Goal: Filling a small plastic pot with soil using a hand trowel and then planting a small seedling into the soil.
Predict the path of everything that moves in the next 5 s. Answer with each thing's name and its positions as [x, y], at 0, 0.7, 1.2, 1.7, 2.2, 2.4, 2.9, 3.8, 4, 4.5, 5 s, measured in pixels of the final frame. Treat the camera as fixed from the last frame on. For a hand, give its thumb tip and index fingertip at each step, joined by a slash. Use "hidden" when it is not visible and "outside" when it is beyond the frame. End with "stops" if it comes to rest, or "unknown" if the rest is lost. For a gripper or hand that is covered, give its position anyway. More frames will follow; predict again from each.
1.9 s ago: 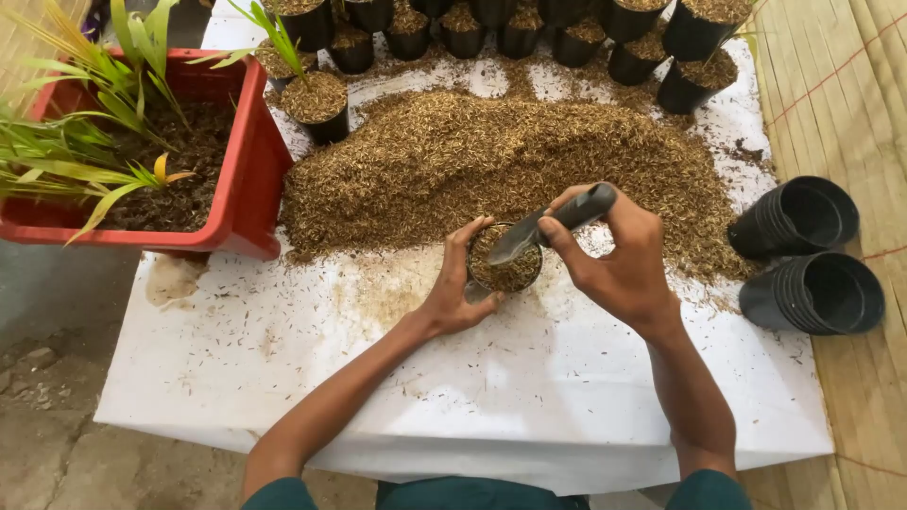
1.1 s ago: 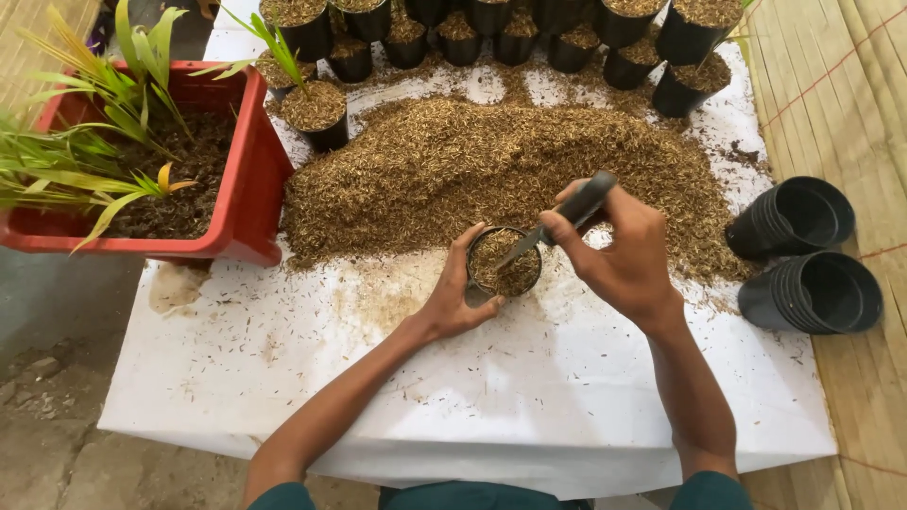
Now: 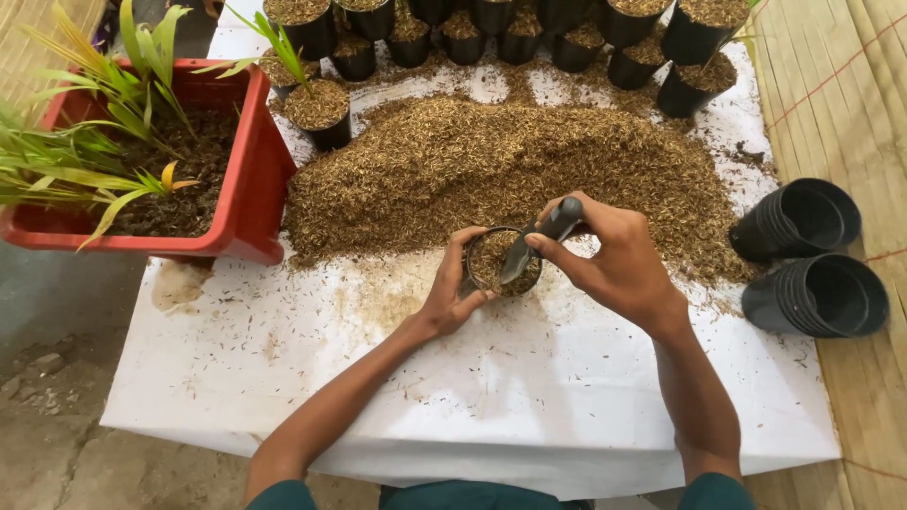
left hand: [491, 296]/[487, 232] [471, 281]/[476, 228] [466, 256]/[476, 229] [470, 263]/[485, 233] [471, 268]/[488, 234] [472, 267]/[490, 232] [517, 308]/[491, 233] stops
right hand: [529, 241]/[539, 220] [532, 243]/[536, 226] [530, 244]/[541, 227] [529, 240]/[537, 215] [522, 242]/[531, 220] [524, 243]/[532, 222] [523, 241]/[530, 224] [525, 251]/[530, 233] [519, 254]/[524, 240] [531, 247]/[537, 234] [545, 247]/[558, 237]

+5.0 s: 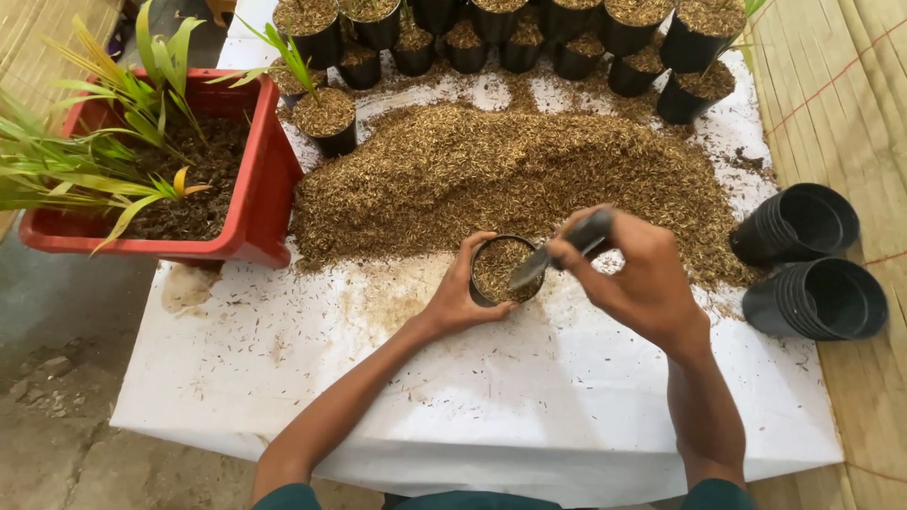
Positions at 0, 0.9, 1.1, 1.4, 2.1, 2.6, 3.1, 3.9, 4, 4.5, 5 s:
dark hand trowel: [557, 249] [569, 248] [561, 257] [564, 252] [547, 249] [557, 232] [533, 251] [543, 241] [536, 252] [551, 248] [550, 262]
right hand: [548, 249]/[561, 240] [559, 252]/[570, 234] [546, 269]/[556, 251] [547, 261]/[563, 247] [539, 257]/[545, 237] [552, 238]/[566, 214] [528, 257]/[531, 240] [541, 247]/[546, 225] [532, 261]/[531, 245] [544, 249]/[547, 233] [544, 261]/[542, 248]

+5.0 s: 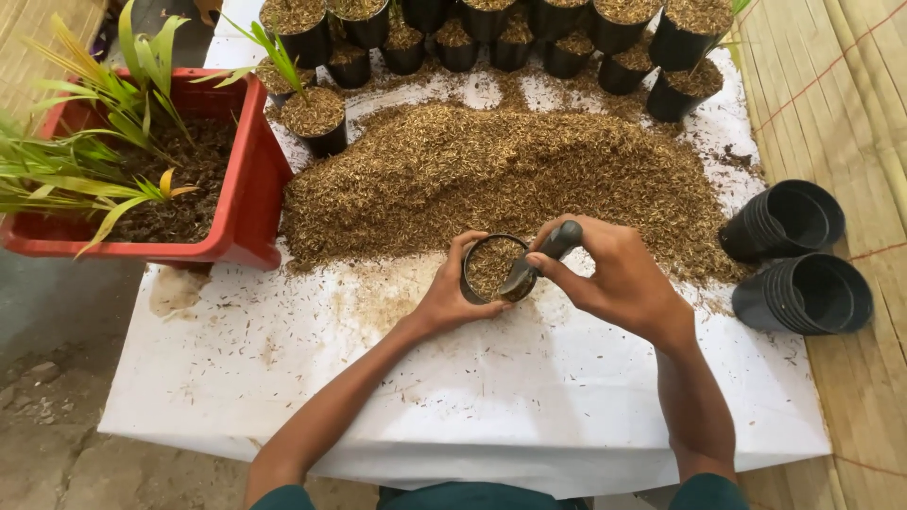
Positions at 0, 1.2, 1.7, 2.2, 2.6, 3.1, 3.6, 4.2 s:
dark hand trowel: [540, 259] [538, 236] [524, 225] [535, 228] [530, 240] [540, 249] [556, 268] [544, 250]
left hand: [508, 308]/[485, 234] [511, 309]/[473, 244] [516, 305]/[471, 249] [516, 304]/[480, 219] [513, 304]/[487, 228] [517, 305]/[491, 224] stops
right hand: [534, 259]/[532, 245] [528, 232]/[536, 221] [515, 222]/[523, 214] [531, 222]/[539, 217] [517, 234]/[529, 227] [514, 240]/[525, 239] [531, 256]/[545, 258] [519, 222]/[528, 268]

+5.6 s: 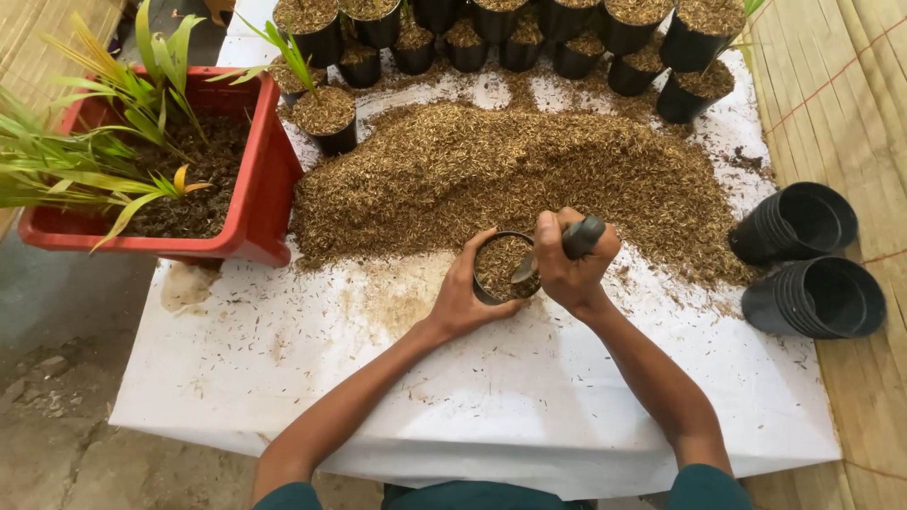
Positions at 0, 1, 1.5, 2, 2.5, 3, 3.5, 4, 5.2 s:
dark hand trowel: [554, 252] [542, 245] [554, 238] [534, 236] [543, 248] [532, 246] [545, 242] [543, 253] [540, 261]
right hand: [543, 214]/[545, 261] [537, 213]/[529, 251] [552, 204]/[544, 242] [532, 201]/[526, 238] [537, 215]/[530, 256] [525, 216]/[521, 255] [543, 209]/[535, 247] [533, 220]/[528, 258] [527, 231]/[524, 273]

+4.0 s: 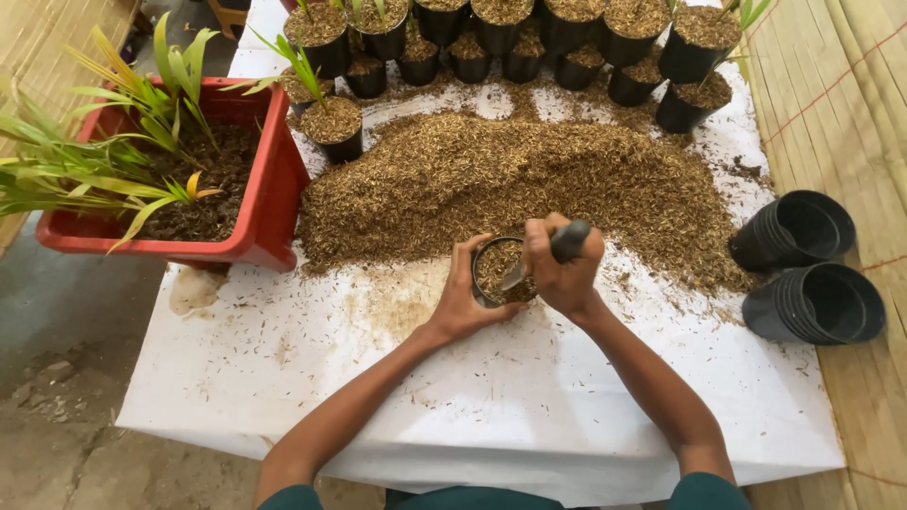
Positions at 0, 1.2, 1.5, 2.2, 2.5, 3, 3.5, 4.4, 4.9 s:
dark hand trowel: [543, 258] [540, 265] [527, 260] [536, 262] [536, 264] [556, 258] [555, 246] [566, 259] [557, 260]
left hand: [528, 310]/[493, 233] [513, 313]/[501, 236] [518, 316]/[502, 240] [513, 313]/[502, 246] [510, 309]/[507, 240] [507, 311]/[506, 240] [513, 312]/[507, 257] [524, 315]/[508, 276] [526, 317]/[502, 254]
right hand: [533, 225]/[528, 263] [527, 236]/[524, 277] [516, 230]/[515, 268] [517, 233]/[526, 276] [518, 237]/[530, 278] [541, 232]/[556, 272] [530, 221]/[549, 263] [533, 242]/[558, 280] [524, 249]/[547, 280]

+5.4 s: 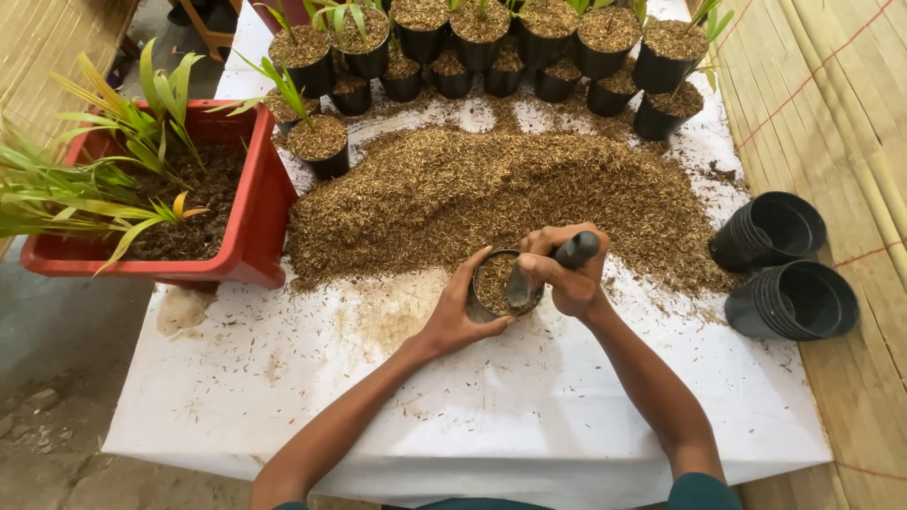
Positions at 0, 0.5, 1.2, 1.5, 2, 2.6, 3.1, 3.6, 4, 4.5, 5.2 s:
dark hand trowel: [546, 269] [536, 264] [536, 268] [530, 271] [519, 273] [530, 243] [525, 253] [542, 231] [542, 234] [534, 252] [522, 252]
right hand: [517, 255]/[538, 284] [503, 251]/[523, 279] [506, 249]/[522, 281] [505, 250]/[520, 284] [491, 247]/[504, 280] [527, 243]/[547, 214] [519, 257]/[527, 243] [533, 231]/[549, 210] [530, 231]/[548, 214] [524, 258]/[537, 238] [508, 259]/[522, 242]

